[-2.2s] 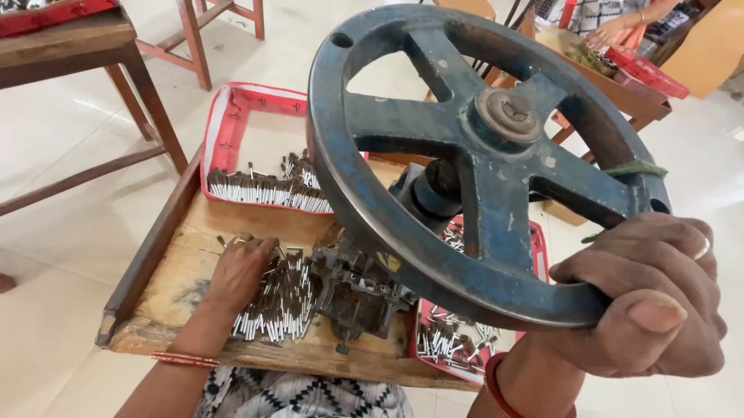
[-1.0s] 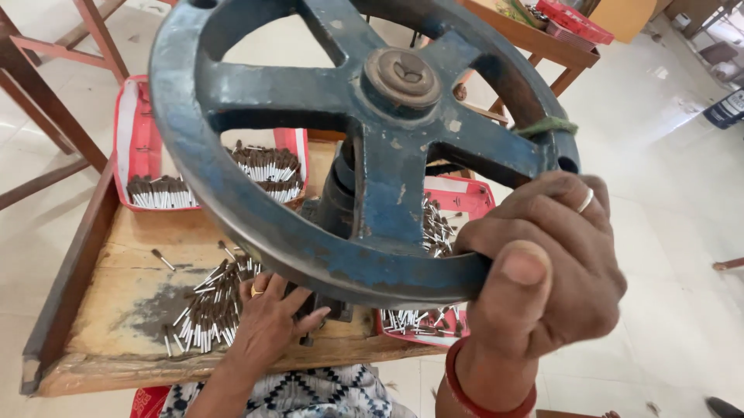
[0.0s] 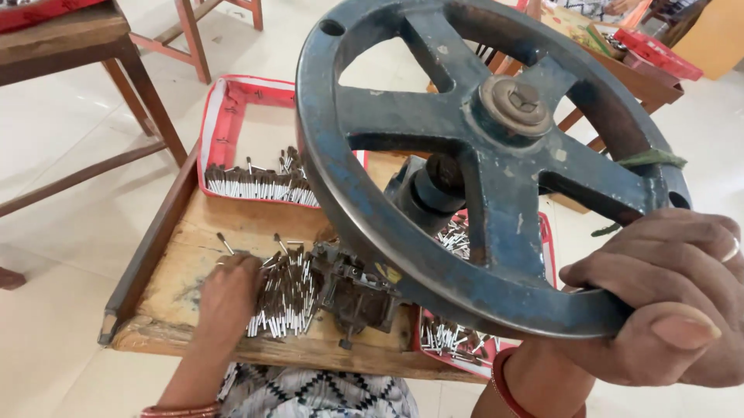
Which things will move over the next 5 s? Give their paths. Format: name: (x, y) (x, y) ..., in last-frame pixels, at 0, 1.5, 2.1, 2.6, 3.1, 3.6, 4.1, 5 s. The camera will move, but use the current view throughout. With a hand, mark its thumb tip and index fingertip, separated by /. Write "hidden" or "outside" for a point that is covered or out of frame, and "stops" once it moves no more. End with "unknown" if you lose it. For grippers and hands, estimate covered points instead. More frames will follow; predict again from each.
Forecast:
blue metal press flywheel: (515, 107) (544, 109) (523, 117) (519, 107) (518, 106) (541, 102) (539, 106) (513, 106)
left hand: (263, 270)/(259, 268) (371, 322)/(361, 282) (379, 288)/(371, 268) (418, 318)/(409, 305) (283, 267)/(281, 257) (363, 290)/(364, 277) (370, 308)/(368, 283) (259, 274)/(262, 256)
right hand: (631, 278)/(589, 267) (723, 320)/(582, 267) (352, 206)/(405, 213) (705, 299)/(592, 259) (700, 315)/(584, 260) (721, 310)/(593, 252) (504, 244)/(496, 269) (528, 274)/(590, 267)

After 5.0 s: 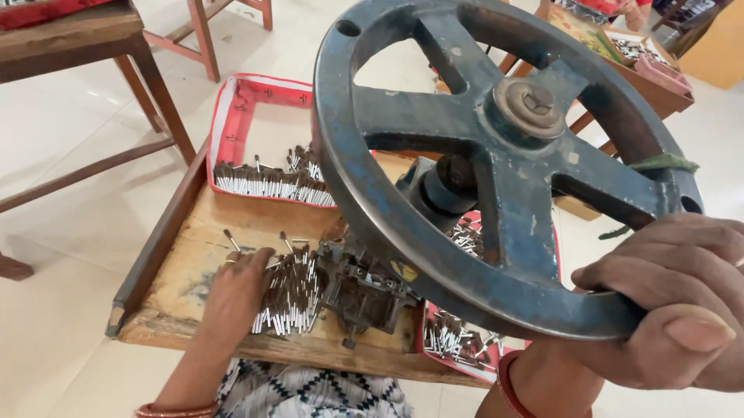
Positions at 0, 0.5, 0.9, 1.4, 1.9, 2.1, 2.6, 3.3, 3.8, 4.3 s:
blue metal press flywheel: (528, 109) (541, 119) (545, 114) (571, 113) (588, 129) (539, 122) (528, 117) (532, 112) (551, 115) (506, 115)
left hand: (267, 271)/(270, 254) (265, 271)/(272, 255) (317, 293)/(320, 279) (355, 308)/(356, 290) (383, 324)/(378, 296) (385, 312)/(389, 290) (418, 333)/(413, 317) (358, 298)/(360, 283) (374, 323)/(368, 288) (379, 305)/(378, 281)
right hand: (540, 275)/(603, 270) (540, 285)/(592, 273) (718, 324)/(590, 270) (735, 315)/(592, 268) (584, 274)/(539, 287) (359, 193)/(419, 219) (705, 317)/(600, 272) (709, 319)/(596, 268) (726, 324)/(600, 270) (449, 258)/(471, 255)

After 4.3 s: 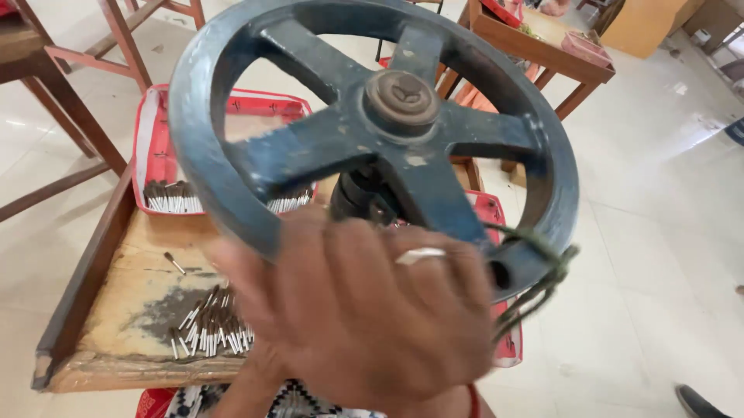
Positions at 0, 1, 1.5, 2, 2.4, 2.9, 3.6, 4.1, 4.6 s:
blue metal press flywheel: (400, 100) (446, 107) (454, 97) (441, 100) (427, 100) (443, 111) (447, 95) (463, 101) (466, 109)
left hand: (336, 306)/(334, 282) (232, 278)/(227, 272) (329, 304)/(329, 282) (337, 321)/(327, 291) (333, 306)/(331, 291) (329, 309)/(335, 302) (275, 287)/(277, 272) (325, 291)/(328, 282) (341, 323)/(335, 291)
right hand: (350, 252)/(388, 247) (583, 284)/(522, 258) (607, 285)/(511, 252) (580, 310)/(495, 274) (340, 256)/(390, 241) (507, 272)/(526, 256) (599, 293)/(515, 250) (610, 294)/(519, 248) (533, 273)/(479, 270)

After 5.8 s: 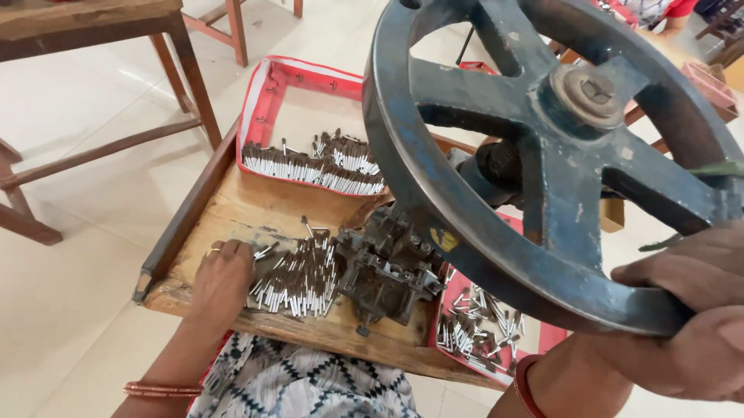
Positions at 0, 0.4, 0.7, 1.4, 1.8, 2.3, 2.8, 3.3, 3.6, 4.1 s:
blue metal press flywheel: (587, 96) (602, 105) (641, 112) (629, 118) (593, 97) (560, 99) (583, 107) (641, 111) (659, 111) (655, 113)
small white pin with brown tip: (265, 251) (265, 251) (265, 251) (265, 251) (265, 251) (265, 251) (278, 263) hidden hidden hidden
left hand: (248, 267)/(246, 263) (324, 281)/(325, 269) (388, 293)/(395, 276) (390, 313)/(388, 280) (392, 305)/(396, 285) (418, 331)/(426, 311) (271, 258)/(268, 251) (387, 284)/(394, 270) (387, 312)/(380, 274) (398, 311)/(393, 282)
right hand: (675, 294)/(646, 268) outside/(636, 275) outside/(646, 279) outside/(650, 286) (388, 157)/(446, 219) (709, 292)/(627, 263) (660, 291)/(632, 277) outside/(649, 275) outside/(649, 276) outside/(662, 284)

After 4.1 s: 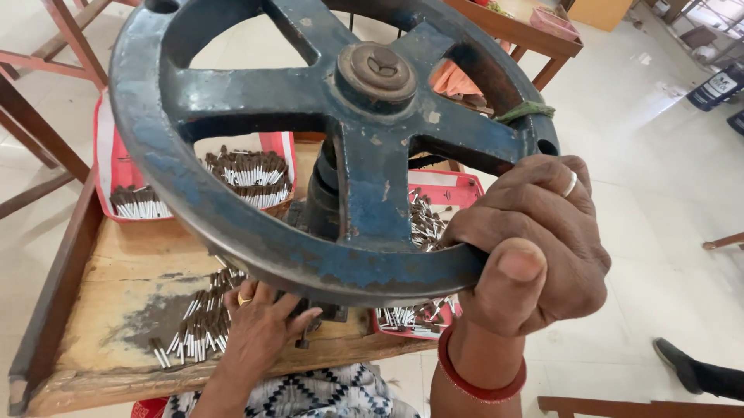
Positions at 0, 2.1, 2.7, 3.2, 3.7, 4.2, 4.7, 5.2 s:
blue metal press flywheel: (375, 73) (257, 130) (268, 129) (300, 118) (335, 123) (369, 107) (366, 105) (362, 104)
right hand: (523, 244)/(459, 231) (340, 301)/(354, 261) (347, 265)/(363, 233) (372, 275)/(381, 249) (351, 259)/(366, 226) (479, 286)/(449, 210) (524, 287)/(469, 213) (505, 286)/(456, 219)

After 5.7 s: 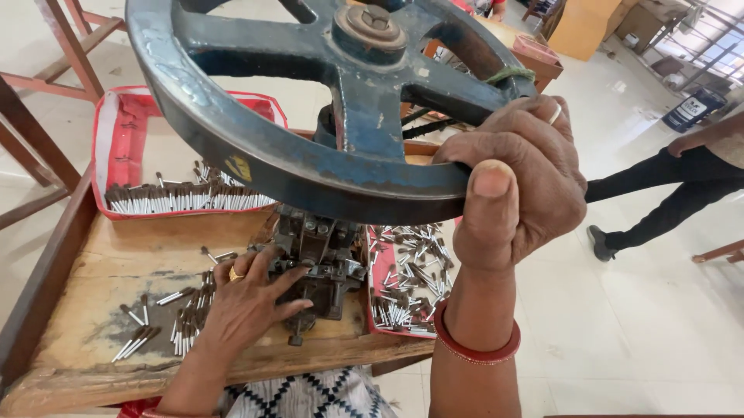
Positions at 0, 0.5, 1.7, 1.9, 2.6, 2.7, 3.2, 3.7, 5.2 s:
blue metal press flywheel: (370, 29) (342, 22) (326, 38) (312, 30) (364, 33) (364, 31) (352, 38) (294, 28) (351, 35)
left hand: (307, 306)/(300, 267) (314, 305)/(304, 270) (115, 330)/(106, 325) (113, 325)/(103, 321) (317, 299)/(291, 267) (317, 310)/(298, 269) (305, 293)/(302, 257) (332, 313)/(330, 296) (310, 312)/(298, 273)
right hand: (489, 169)/(448, 150) (405, 142)/(404, 170) (439, 177)/(396, 157) (463, 170)/(420, 151) (477, 160)/(427, 162) (480, 160)/(429, 162) (157, 113)/(245, 182) (441, 161)/(398, 159) (473, 166)/(424, 165)

